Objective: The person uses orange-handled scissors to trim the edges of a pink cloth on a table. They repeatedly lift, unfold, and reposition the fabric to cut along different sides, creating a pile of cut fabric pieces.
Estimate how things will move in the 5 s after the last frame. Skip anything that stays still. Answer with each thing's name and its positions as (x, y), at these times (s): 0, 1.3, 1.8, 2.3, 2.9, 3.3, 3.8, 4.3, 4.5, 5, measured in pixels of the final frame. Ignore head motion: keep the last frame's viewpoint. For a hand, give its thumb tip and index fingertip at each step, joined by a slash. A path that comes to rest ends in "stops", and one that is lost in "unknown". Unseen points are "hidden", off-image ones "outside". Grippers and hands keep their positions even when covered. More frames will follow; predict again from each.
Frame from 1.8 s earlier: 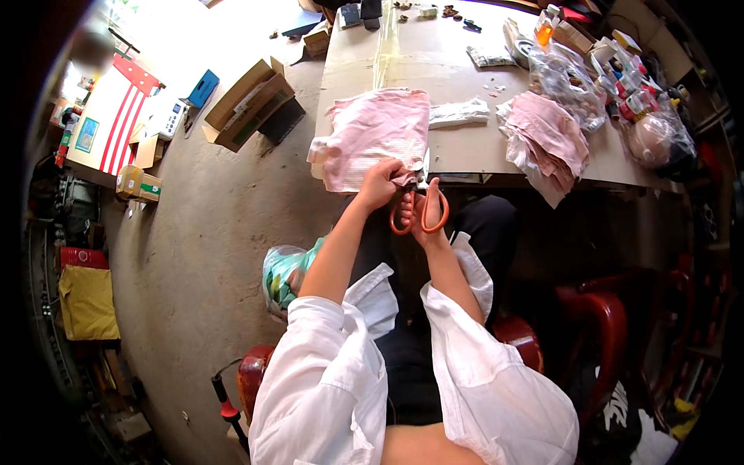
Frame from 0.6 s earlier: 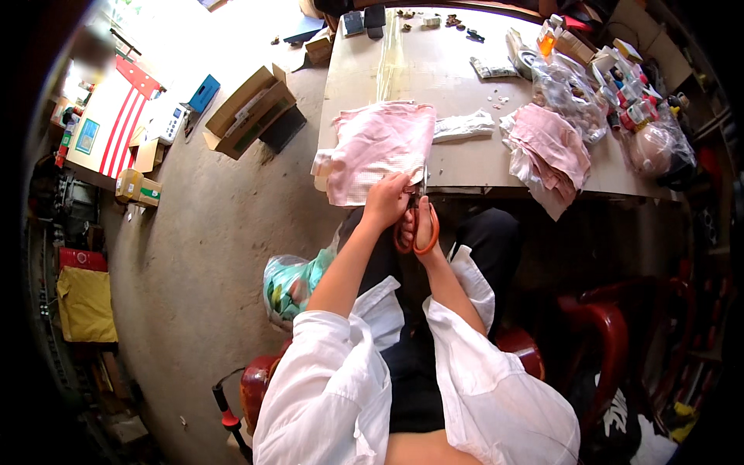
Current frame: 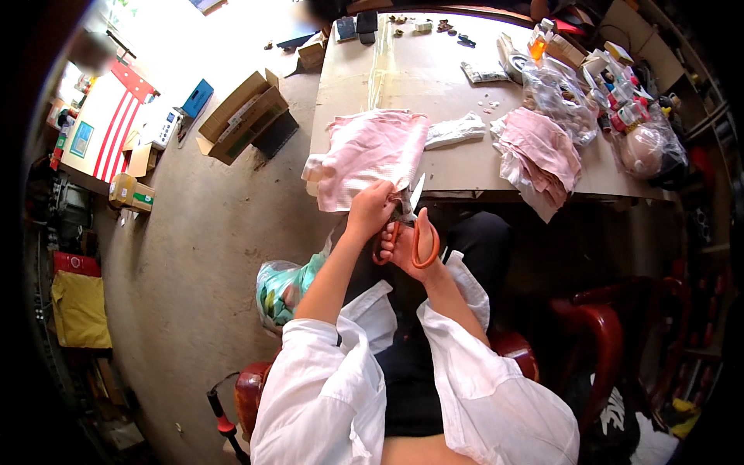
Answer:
orange-handled scissors: (409, 223) (412, 203) (429, 198) (425, 201) (431, 196) (441, 193) (435, 215) (437, 223) (442, 216) (442, 222)
layered pink cloth: (370, 157) (371, 160) (376, 158) (377, 158) (382, 163) (384, 167) (382, 187) (390, 182) (391, 182) (386, 186)
left hand: (394, 199)/(390, 193) (391, 203)/(387, 202) (397, 200)/(403, 189) (395, 200)/(398, 192) (390, 214)/(393, 204) (387, 222)/(393, 213) (392, 249)/(395, 235) (418, 238)/(425, 197) (417, 242)/(421, 193) (420, 221)/(420, 195)
right hand: (428, 206)/(392, 231) (421, 185)/(402, 210) (446, 183)/(407, 196) (438, 183)/(416, 208) (441, 179)/(419, 199) (449, 176)/(408, 166) (443, 199)/(400, 200) (437, 208)/(416, 212) (444, 202)/(417, 206) (441, 208)/(425, 222)

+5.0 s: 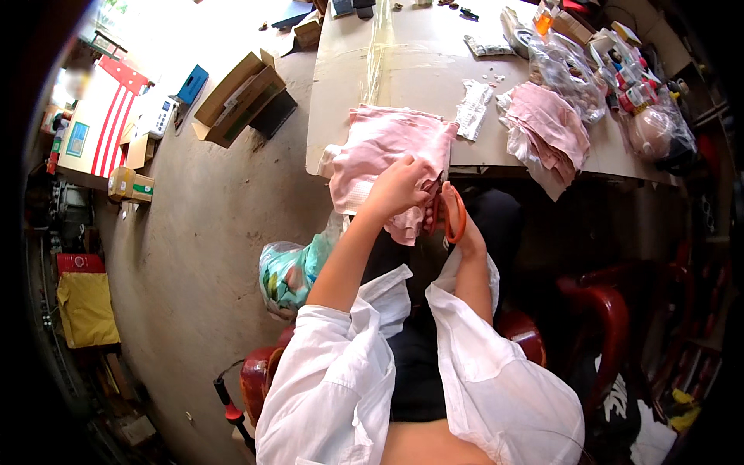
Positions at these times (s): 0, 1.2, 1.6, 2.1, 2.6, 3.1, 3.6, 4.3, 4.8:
orange-handled scissors: (448, 199) (451, 198) (450, 192) (448, 192) (450, 187) (450, 187) (454, 188) (455, 184) (442, 199)
left hand: (425, 198)/(424, 171) (428, 187)/(423, 176) (427, 182)/(425, 175) (429, 184)/(425, 182) (425, 183)/(422, 181) (424, 186)/(420, 185) (424, 187)/(418, 185) (418, 189)/(414, 188) (417, 189)/(414, 184)
right hand: (446, 184)/(430, 199) (451, 184)/(433, 206) (459, 179)/(428, 199) (454, 179)/(433, 198) (459, 174)/(425, 189) (460, 174)/(423, 182) (464, 173)/(433, 187) (463, 170)/(431, 183) (459, 188)/(417, 201)

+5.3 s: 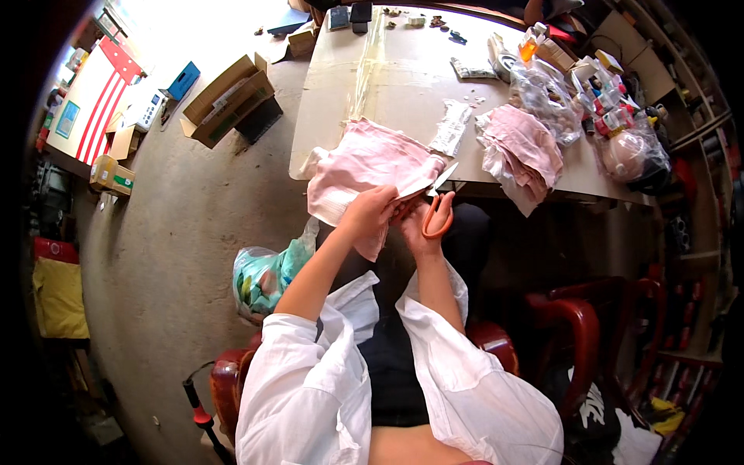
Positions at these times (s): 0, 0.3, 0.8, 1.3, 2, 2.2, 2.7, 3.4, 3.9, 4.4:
orange-handled scissors: (435, 202) (429, 199) (444, 197) (443, 196) (447, 195) (431, 215) (432, 213) (465, 90) (432, 165) (435, 176)
layered pink cloth: (373, 171) (371, 173) (372, 176) (370, 176) (362, 180) (365, 179) (367, 194) (388, 49) (382, 130) (380, 131)
left hand: (395, 204)/(392, 200) (399, 209)/(394, 205) (395, 213)/(390, 208) (391, 212)/(385, 208) (383, 208)/(380, 205) (391, 216)/(386, 212) (374, 248)/(389, 242) (355, 73)/(360, 69) (326, 160)/(342, 159) (321, 160)/(331, 154)
right hand: (450, 192)/(405, 185) (442, 187)/(410, 188) (454, 182)/(420, 174) (455, 180)/(424, 189) (453, 180)/(436, 197) (413, 202)/(413, 210) (398, 204)/(416, 189) (425, 78)/(440, 72) (408, 161)/(420, 158) (414, 174)/(418, 179)

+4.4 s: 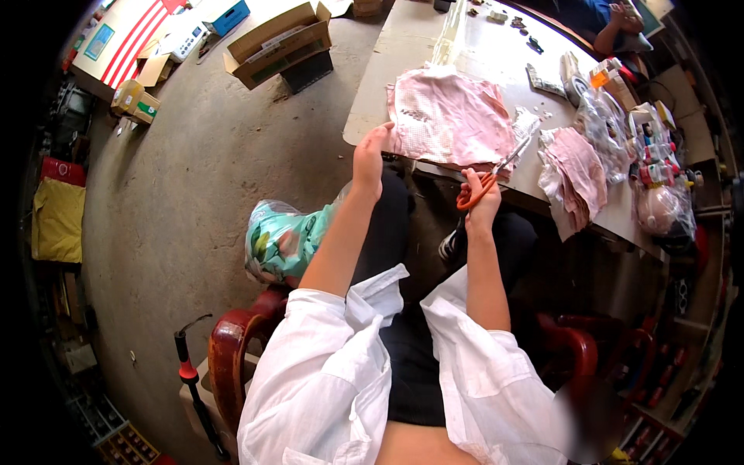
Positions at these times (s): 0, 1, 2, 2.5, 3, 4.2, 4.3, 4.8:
orange-handled scissors: (491, 178) (465, 214) (451, 203) (455, 205) (453, 200) (456, 201) (463, 195) (458, 199)
left hand: (380, 131)/(390, 127) (446, 165)/(450, 146) (433, 155)/(440, 148) (444, 156)/(445, 165) (446, 155)/(444, 153) (457, 161)/(456, 164) stops
right hand: (471, 170)/(474, 176) (464, 209)/(452, 216) (449, 199)/(432, 209) (449, 199)/(437, 209) (449, 192)/(437, 204) (452, 188)/(451, 208) (458, 183)/(452, 205) (452, 185)/(452, 209)

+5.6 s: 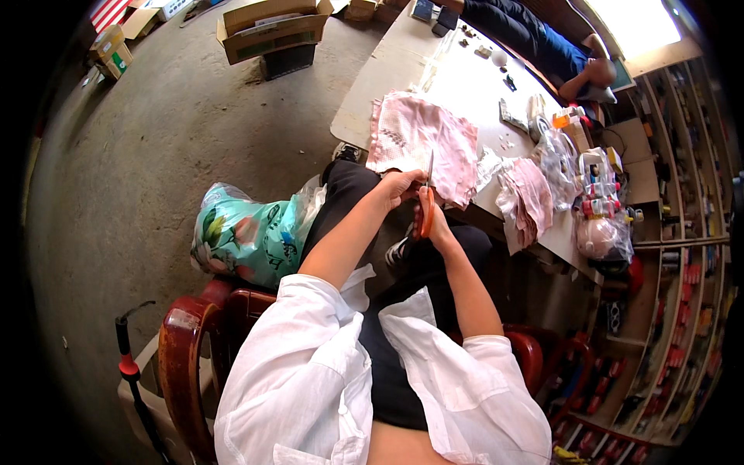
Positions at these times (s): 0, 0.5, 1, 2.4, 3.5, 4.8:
orange-handled scissors: (427, 199) (422, 208) (428, 198) (436, 189) (436, 188) (435, 178)
right hand: (423, 188)/(415, 212) (417, 196)/(414, 217) (425, 184)/(418, 208) (430, 174)/(424, 194) (429, 172)/(425, 194) (443, 164)/(425, 187)

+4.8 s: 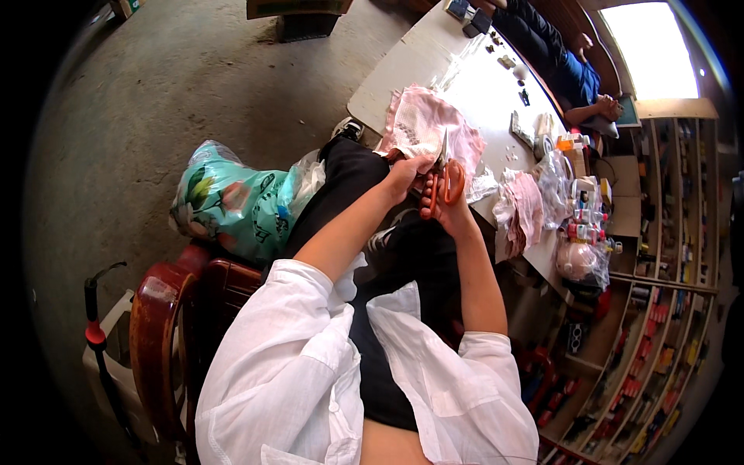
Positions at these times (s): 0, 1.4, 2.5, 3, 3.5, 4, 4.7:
orange-handled scissors: (443, 177) (448, 183) (450, 185) (454, 184) (459, 178) stops
layered pink cloth: (431, 135) (430, 140) (430, 143) (432, 143) (428, 146) stops
left hand: (429, 158)/(434, 165) (432, 174)/(437, 183) (435, 185)/(438, 196) (436, 188)/(444, 195) (434, 194)/(439, 195) (433, 198)/(431, 203) (433, 201)/(428, 207)
right hand: (454, 165)/(430, 183) (452, 164)/(431, 185) (453, 165)/(433, 185) (452, 166)/(437, 179) (458, 159)/(436, 180) (462, 159)/(435, 171) (459, 157)/(445, 176)

